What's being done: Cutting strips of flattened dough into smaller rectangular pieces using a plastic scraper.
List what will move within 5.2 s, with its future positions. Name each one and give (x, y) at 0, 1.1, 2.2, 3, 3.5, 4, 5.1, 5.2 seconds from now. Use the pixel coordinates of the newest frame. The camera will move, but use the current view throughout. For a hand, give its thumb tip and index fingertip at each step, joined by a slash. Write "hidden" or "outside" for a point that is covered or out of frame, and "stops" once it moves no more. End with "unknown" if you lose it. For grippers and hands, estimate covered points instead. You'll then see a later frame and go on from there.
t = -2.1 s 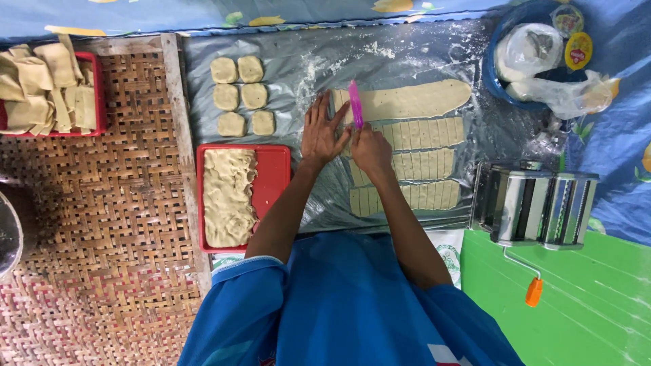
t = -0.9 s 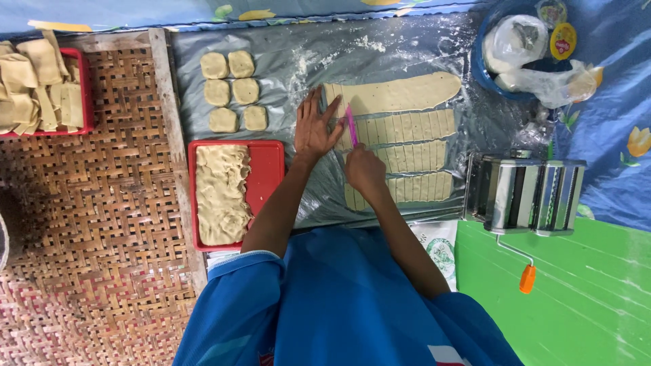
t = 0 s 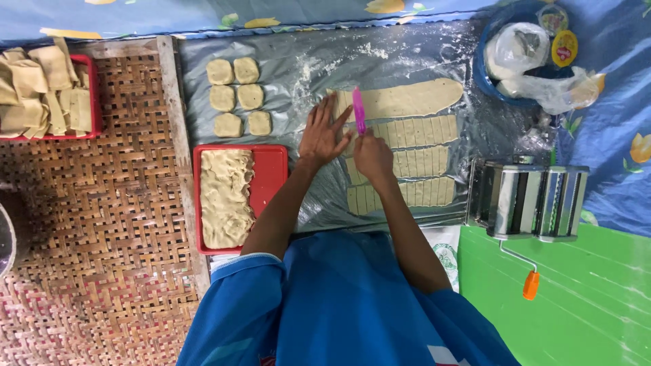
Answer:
pink plastic knife: (359, 115) (359, 111) (364, 134) (366, 112) (364, 111) (365, 113) (367, 128) (365, 121)
right hand: (358, 137)/(365, 138) (355, 136)/(364, 135) (362, 160)/(372, 154) (368, 133)/(371, 138) (361, 139)/(369, 138) (362, 139)/(371, 137) (364, 153)/(374, 153) (362, 143)/(370, 145)

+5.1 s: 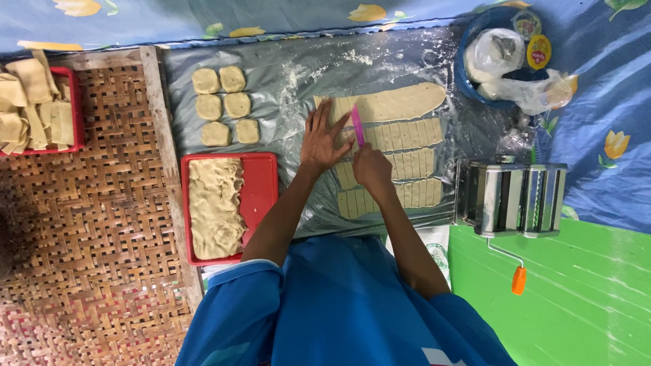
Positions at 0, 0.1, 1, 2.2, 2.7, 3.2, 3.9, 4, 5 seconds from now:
pink plastic knife: (358, 130) (356, 123) (363, 113) (373, 138) (368, 129) (367, 112) (373, 139) (372, 141) (374, 112)
left hand: (355, 141)/(350, 114) (353, 141)/(349, 114) (355, 144)/(349, 114) (357, 139)/(345, 111) (355, 139)/(344, 112) (355, 138)/(343, 112) (356, 141)/(344, 114) (356, 141)/(344, 115) (366, 132)/(361, 109)
right hand: (356, 154)/(365, 154) (354, 145)/(362, 146) (369, 133)/(372, 132) (372, 160)/(374, 165) (365, 155)/(371, 155) (366, 134)/(370, 137) (373, 161)/(376, 162) (371, 165)/(379, 163) (378, 131)/(378, 136)

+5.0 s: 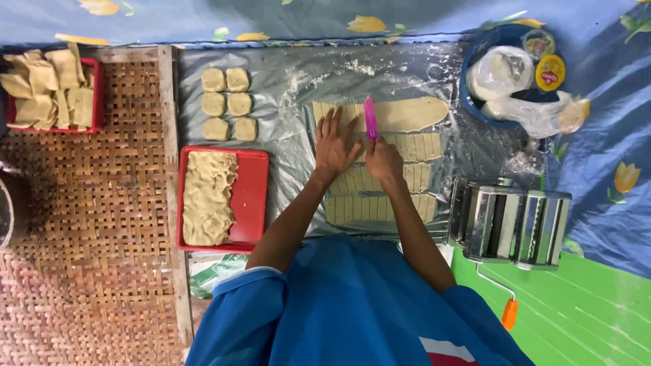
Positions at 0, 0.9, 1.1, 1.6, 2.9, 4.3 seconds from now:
pink plastic knife: (371, 123) (373, 127) (374, 134) (377, 146) (383, 125) (382, 133)
left hand: (360, 142)/(357, 119) (366, 137)/(367, 117) (365, 139)/(367, 117) (365, 142)/(366, 125) (371, 146)/(373, 124) (373, 146)/(373, 124)
right hand: (371, 142)/(374, 147) (368, 145)/(375, 154) (372, 154)/(378, 160) (376, 168)/(380, 172) (382, 144)/(386, 150) (381, 153)/(384, 159)

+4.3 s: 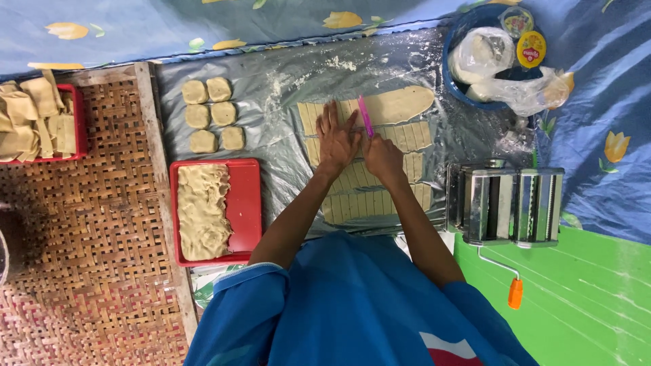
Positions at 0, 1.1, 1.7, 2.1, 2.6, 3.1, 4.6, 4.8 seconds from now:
pink plastic knife: (366, 120) (366, 121) (369, 108) (370, 113) (371, 112) (377, 128) (386, 96) (392, 104)
left hand: (359, 134)/(356, 113) (359, 137)/(355, 118) (362, 139)/(362, 118) (369, 143)/(367, 116) (370, 143)/(365, 116) (370, 142)/(365, 117) (365, 145)/(361, 134) (368, 150)/(364, 135)
right hand: (367, 140)/(371, 147) (367, 141)/(372, 148) (372, 130)/(374, 138) (373, 133)/(378, 139) (375, 132)/(379, 136) (378, 147)/(384, 155) (387, 111)/(390, 121) (393, 120)/(394, 131)

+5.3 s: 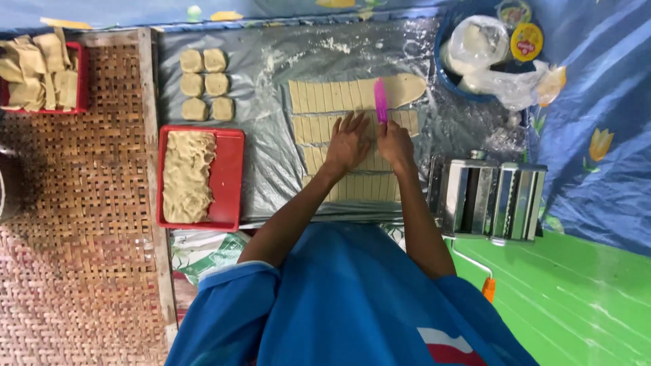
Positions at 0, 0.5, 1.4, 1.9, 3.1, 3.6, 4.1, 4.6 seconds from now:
pink plastic knife: (381, 106) (377, 105) (377, 108) (383, 128) (386, 110) (385, 105) (384, 111) (389, 134)
left hand: (370, 142)/(369, 121) (373, 129)/(374, 107) (375, 128)/(373, 107) (376, 129)/(373, 111) (381, 131)/(381, 109) stops
right hand: (381, 122)/(382, 132) (379, 124)/(380, 130) (378, 129)/(380, 137) (383, 148)/(387, 155) (386, 130)/(389, 137) (386, 124)/(389, 134) (384, 132)/(386, 142) (388, 152)/(391, 161)

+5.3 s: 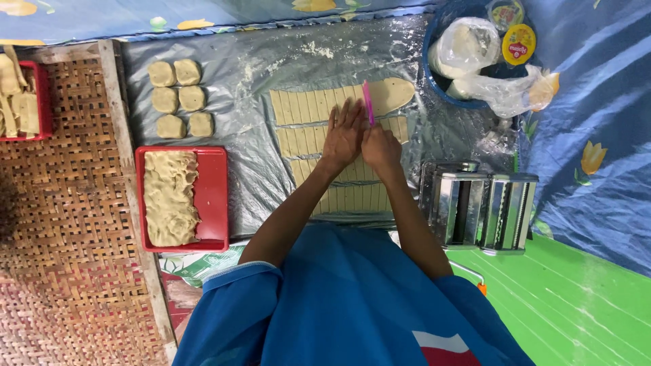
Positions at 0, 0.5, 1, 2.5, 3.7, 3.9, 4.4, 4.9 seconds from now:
pink plastic knife: (368, 108) (373, 125) (381, 113) (381, 129) (385, 93) stops
left hand: (365, 133)/(366, 110) (364, 135)/(365, 109) (369, 134)/(370, 109) (372, 132)/(368, 107) (371, 134)/(366, 115) (377, 136)/(376, 114) (383, 131)/(380, 107) (382, 131)/(379, 107)
right hand: (368, 128)/(374, 135) (373, 144)/(376, 153) (384, 131)/(384, 143) (382, 147)/(385, 155) (386, 111)/(385, 122) (389, 117)/(391, 127) stops

